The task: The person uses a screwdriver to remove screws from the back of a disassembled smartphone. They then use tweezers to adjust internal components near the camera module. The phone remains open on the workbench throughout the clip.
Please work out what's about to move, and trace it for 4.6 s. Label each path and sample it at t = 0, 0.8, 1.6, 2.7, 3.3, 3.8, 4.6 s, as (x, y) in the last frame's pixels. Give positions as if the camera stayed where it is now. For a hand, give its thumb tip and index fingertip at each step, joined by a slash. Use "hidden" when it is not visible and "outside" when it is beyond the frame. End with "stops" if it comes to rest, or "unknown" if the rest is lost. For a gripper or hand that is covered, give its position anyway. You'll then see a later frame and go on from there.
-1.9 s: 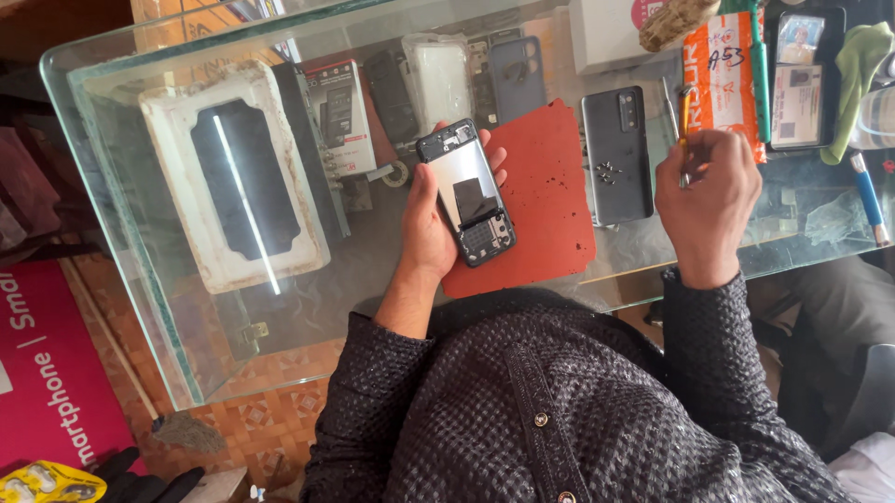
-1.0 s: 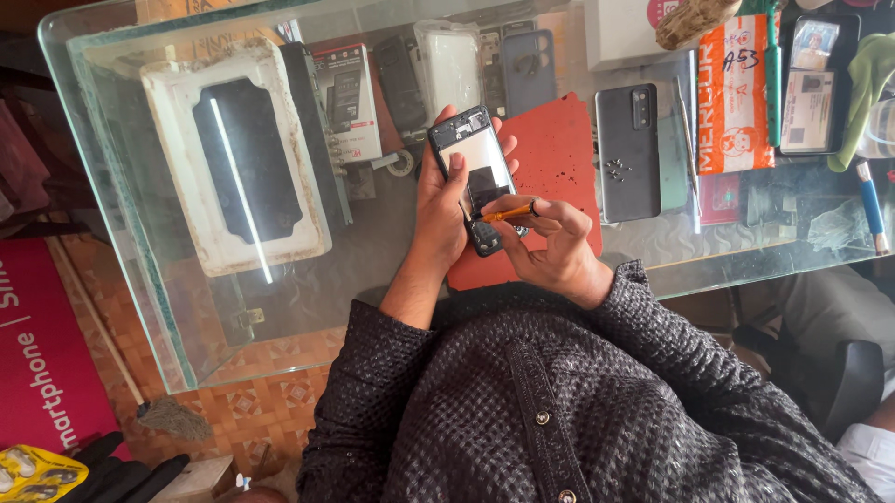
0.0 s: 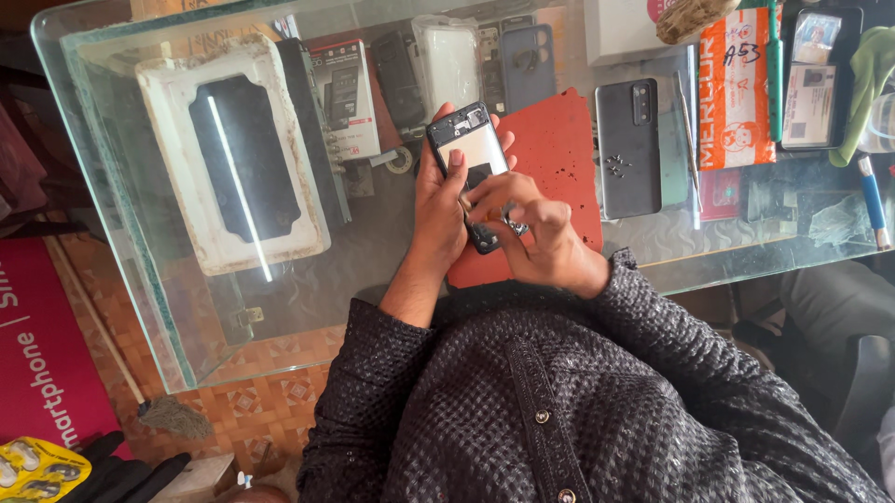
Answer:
small orange screwdriver: (492, 212) (488, 221) (562, 204) (689, 124) (670, 155) stops
long thin metal tool: (687, 129) (687, 129) (687, 129) (687, 129) (687, 129) (706, 125) (632, 264)
left hand: (456, 147)/(452, 104) (454, 147)/(452, 105) (455, 150)/(449, 106) (430, 150)/(443, 99) (406, 154)/(436, 100) (426, 164)/(434, 99) (467, 161)/(423, 115)
right hand: (480, 224)/(510, 205) (489, 233)/(511, 220) (552, 216)/(592, 195) (680, 149)/(700, 125) (690, 181)/(702, 185) (719, 170)/(732, 181) (558, 237)/(562, 224)

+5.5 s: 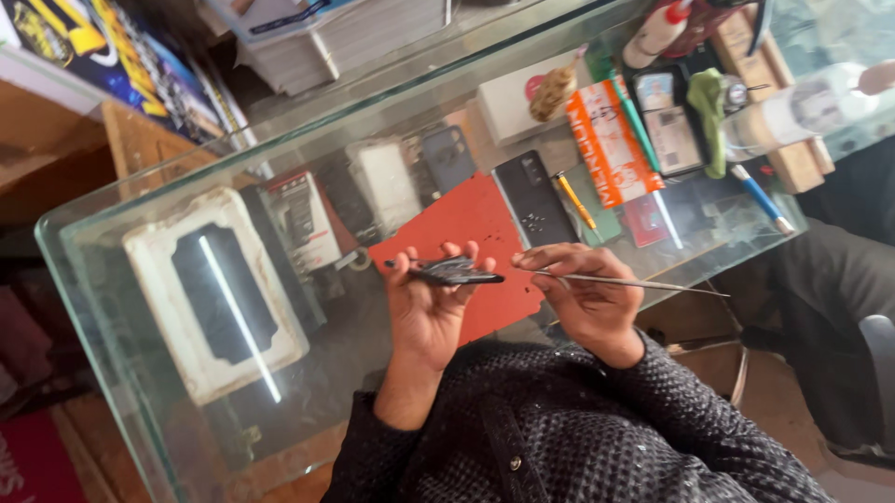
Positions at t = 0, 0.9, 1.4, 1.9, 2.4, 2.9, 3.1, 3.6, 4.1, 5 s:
opened smartphone without back cover: (450, 272) (444, 269) (449, 267) (449, 260) (452, 256) (448, 248) (453, 256) stops
long thin metal tool: (622, 282) (606, 287) (616, 286) (613, 301) (616, 301) (532, 329) (569, 266) (601, 259) (602, 256) (623, 276)
left hand: (398, 259)/(416, 258) (413, 257)/(446, 261) (424, 258)/(430, 259) (428, 253)/(430, 252) (434, 249)/(429, 244) (429, 245)/(444, 244) (431, 254)/(427, 254) (432, 257)/(429, 255) (431, 257)/(428, 253) (437, 250)/(425, 245)
right hand: (539, 278)/(556, 268) (515, 281)/(528, 273) (524, 272)/(533, 275) (524, 266)/(530, 271) (528, 262)/(534, 269) (505, 254)/(521, 279) (520, 249)/(533, 251) (529, 259)/(554, 250) (530, 256)/(547, 252) (524, 246)/(541, 258)

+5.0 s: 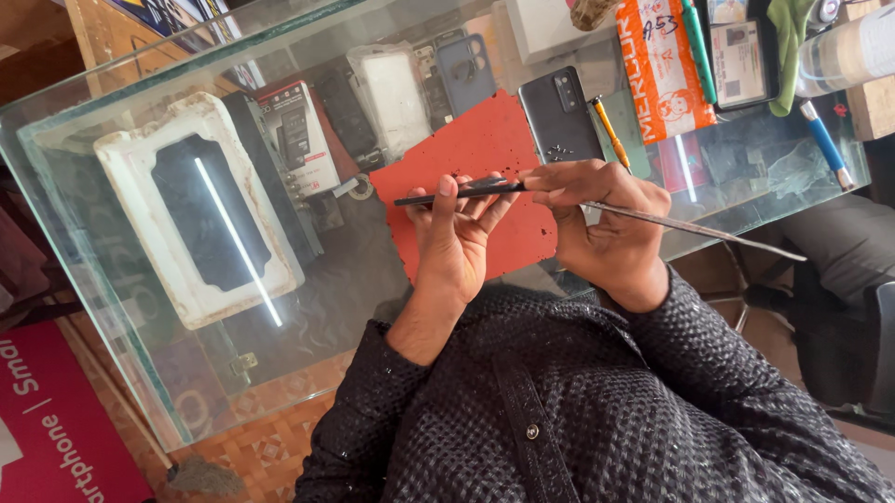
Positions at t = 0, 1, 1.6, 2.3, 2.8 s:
opened smartphone without back cover: (460, 193) (449, 196) (494, 194) (496, 211) (510, 221)
long thin metal tool: (668, 222) (661, 219) (573, 246) (572, 247) (670, 205)
left hand: (446, 182)/(433, 177) (410, 182)/(403, 170) (451, 212)/(410, 160) (508, 231)/(501, 184) (514, 228)/(501, 209)
right hand: (547, 183)/(567, 197) (559, 184)/(569, 179) (512, 211)/(518, 184) (536, 207)/(522, 164) (555, 217)/(567, 202)

